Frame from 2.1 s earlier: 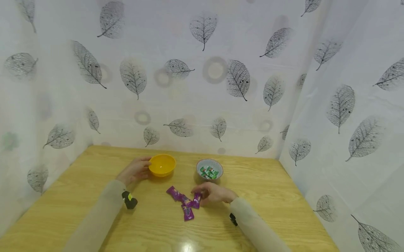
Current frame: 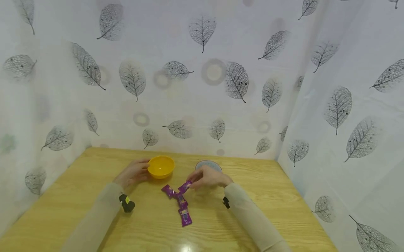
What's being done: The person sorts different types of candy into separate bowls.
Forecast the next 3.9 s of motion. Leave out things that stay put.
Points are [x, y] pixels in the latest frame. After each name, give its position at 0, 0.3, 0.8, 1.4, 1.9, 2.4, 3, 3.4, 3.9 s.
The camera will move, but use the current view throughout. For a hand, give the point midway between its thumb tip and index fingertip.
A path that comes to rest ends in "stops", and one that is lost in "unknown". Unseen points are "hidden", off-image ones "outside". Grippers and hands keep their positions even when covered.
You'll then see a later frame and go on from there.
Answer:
purple wrapped candy: [185, 186] [179, 178] [172, 169] [169, 167] [160, 170] stops
right hand: [188, 185] [182, 178] [173, 170] [169, 169] [171, 165] [172, 170] [180, 185] [186, 192] [186, 197]

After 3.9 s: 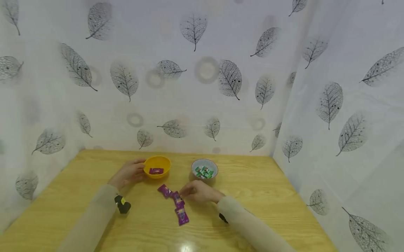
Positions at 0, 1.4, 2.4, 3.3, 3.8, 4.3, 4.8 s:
purple wrapped candy: [178, 200] [178, 199] [168, 174] [159, 171] stops
right hand: [182, 197] [179, 199] [169, 175] [165, 167] [167, 177] [167, 189] [165, 193]

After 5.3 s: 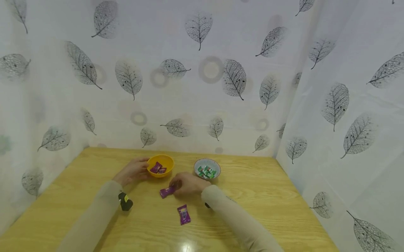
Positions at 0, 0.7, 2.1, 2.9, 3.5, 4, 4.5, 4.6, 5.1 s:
purple wrapped candy: [168, 191] [169, 194] [167, 171] [166, 168] stops
right hand: [171, 192] [172, 194] [169, 173] [170, 166] [174, 179] [178, 189] [182, 197] [182, 199] [182, 213]

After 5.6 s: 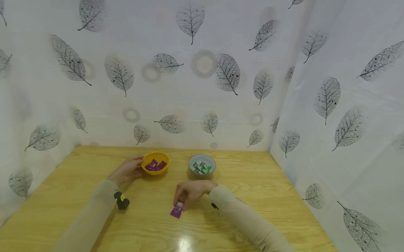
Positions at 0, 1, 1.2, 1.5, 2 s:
purple wrapped candy: [177, 209] [171, 188] [169, 179] [167, 170] [164, 164]
right hand: [178, 209] [173, 189] [171, 180] [168, 171] [166, 166]

